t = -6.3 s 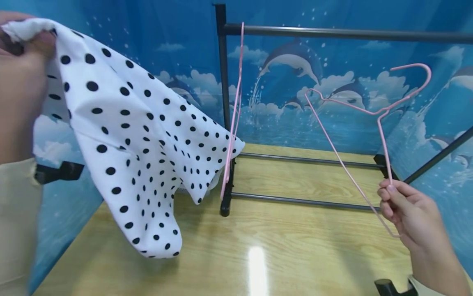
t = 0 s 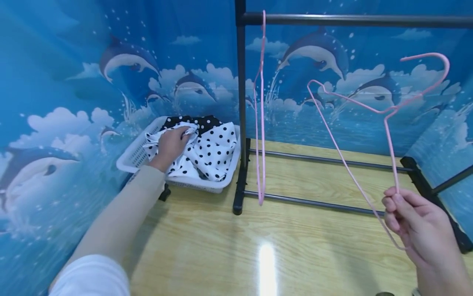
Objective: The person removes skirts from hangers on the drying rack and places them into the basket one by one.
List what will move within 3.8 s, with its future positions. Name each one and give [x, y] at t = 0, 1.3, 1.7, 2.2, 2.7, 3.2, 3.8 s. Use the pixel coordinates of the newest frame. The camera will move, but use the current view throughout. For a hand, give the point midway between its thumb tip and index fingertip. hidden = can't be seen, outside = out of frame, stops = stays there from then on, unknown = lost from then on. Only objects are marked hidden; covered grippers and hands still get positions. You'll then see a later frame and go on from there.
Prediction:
white skirt with black polka dots: [200, 153] [205, 154] [205, 154] [204, 153] [181, 151] stops
pink wire hanger: [375, 126] [357, 96] [351, 78] [340, 70] [307, 77] [299, 86] [301, 94]
left hand: [188, 131] [201, 150] [200, 149] [197, 142] [208, 127] [223, 125] [232, 133]
right hand: [391, 193] [366, 170] [360, 150] [350, 128] [324, 123] [312, 127] [313, 131]

